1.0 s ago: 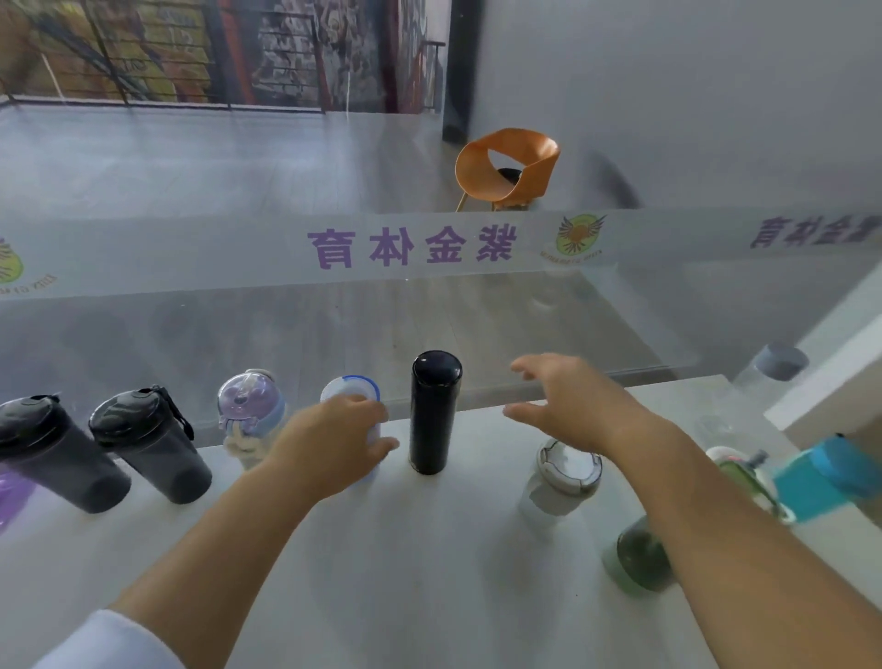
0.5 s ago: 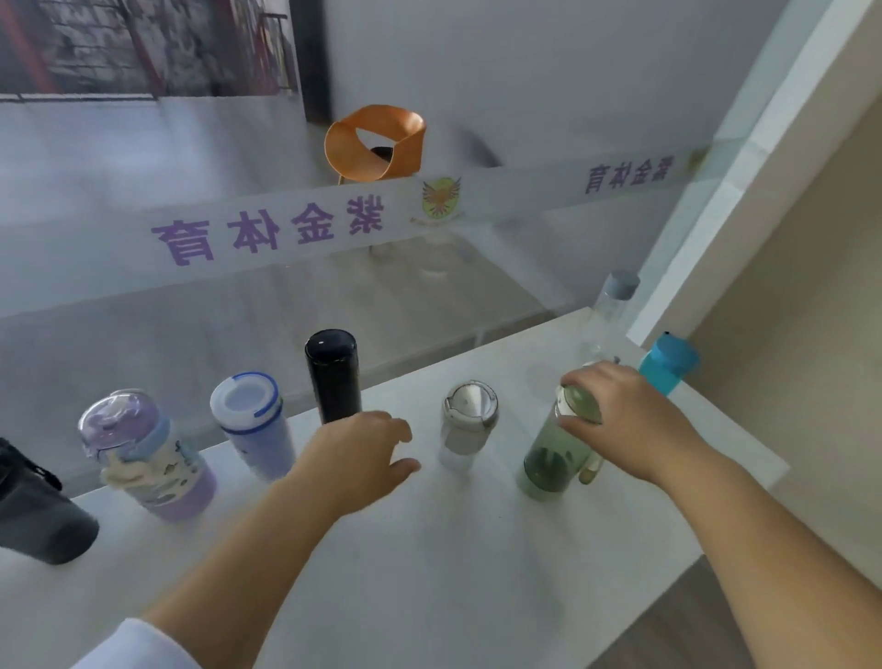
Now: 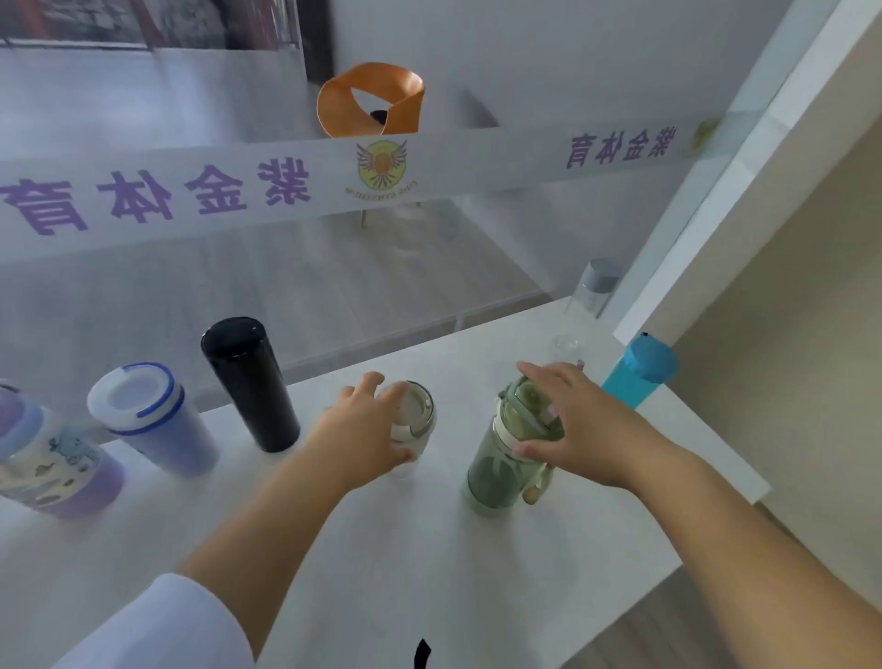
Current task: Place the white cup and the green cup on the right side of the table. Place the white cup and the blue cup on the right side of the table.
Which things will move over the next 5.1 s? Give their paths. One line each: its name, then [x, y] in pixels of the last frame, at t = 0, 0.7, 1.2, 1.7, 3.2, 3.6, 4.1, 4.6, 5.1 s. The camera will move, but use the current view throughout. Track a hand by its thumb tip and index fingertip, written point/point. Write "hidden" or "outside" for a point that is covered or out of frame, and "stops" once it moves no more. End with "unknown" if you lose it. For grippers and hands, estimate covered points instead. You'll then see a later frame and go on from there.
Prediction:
white cup with gray-beige lid: [411, 425] [396, 397] [376, 366] [372, 361] [363, 367] stops
green translucent bottle: [511, 447] [490, 400] [444, 333] [438, 326] stops
clear cup with white lid and loop: hidden [550, 409] [550, 409] [550, 409] [550, 409] [550, 409] [565, 398] [557, 377] [532, 335]
teal blue bottle: [635, 377] [635, 377] [635, 377] [635, 377] [635, 377] [635, 377] [608, 388] [595, 375] [562, 338]
left hand: [418, 448]/[411, 385] [404, 406]/[391, 356] [382, 371]/[366, 326] [380, 368]/[363, 321] [482, 414]/[466, 394] [580, 401]/[549, 359] [607, 399]/[558, 364] [578, 378]/[550, 359] [537, 337]/[512, 321]
right hand: [509, 444]/[511, 355] [489, 386]/[476, 324] [439, 315]/[437, 263] [430, 303]/[428, 250] [591, 366]/[587, 335] [663, 360]/[654, 330] [654, 376]/[630, 327] [637, 362]/[608, 323] [589, 322]/[565, 291]

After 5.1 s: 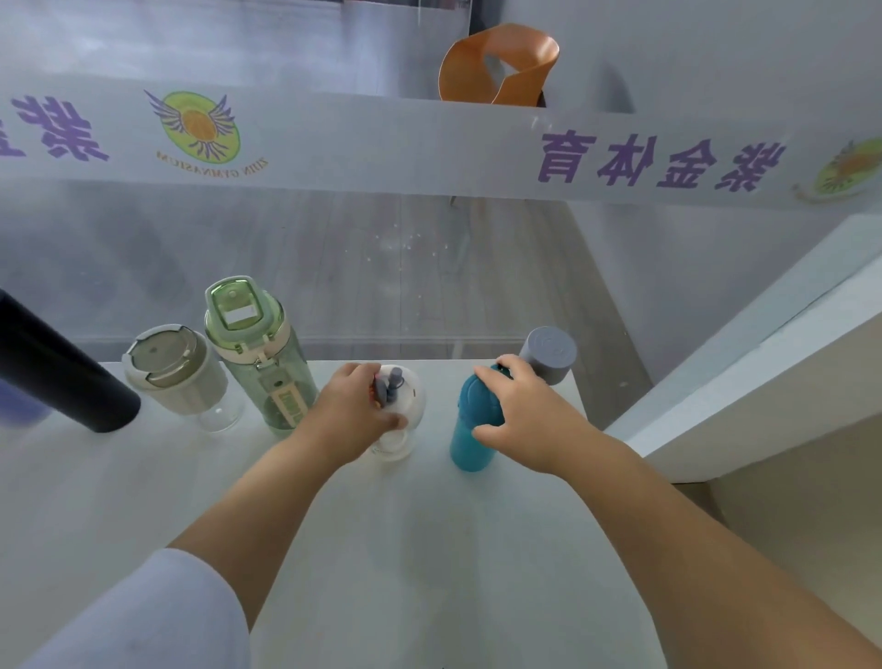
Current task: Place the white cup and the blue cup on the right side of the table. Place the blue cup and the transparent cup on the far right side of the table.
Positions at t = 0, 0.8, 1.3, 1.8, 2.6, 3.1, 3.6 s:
clear cup with white lid and loop: [397, 410] [390, 389] [389, 387] [404, 374] stops
teal blue bottle: [478, 421] [456, 389] [459, 390] [470, 389] [483, 386] stops
transparent bottle with gray cap: [537, 372] [537, 372] [537, 372] [521, 374] [563, 390] stops
left hand: [404, 415]/[387, 380] [397, 390]/[384, 361] [399, 393]/[381, 360] [432, 388]/[416, 324] [500, 395]/[494, 328] [508, 395]/[495, 329] [509, 390]/[495, 331]
right hand: [477, 424]/[475, 363] [454, 388]/[459, 334] [452, 392]/[464, 344] [519, 345]/[535, 293] [569, 357]/[576, 318] [574, 360]/[578, 317] [574, 368]/[588, 318]

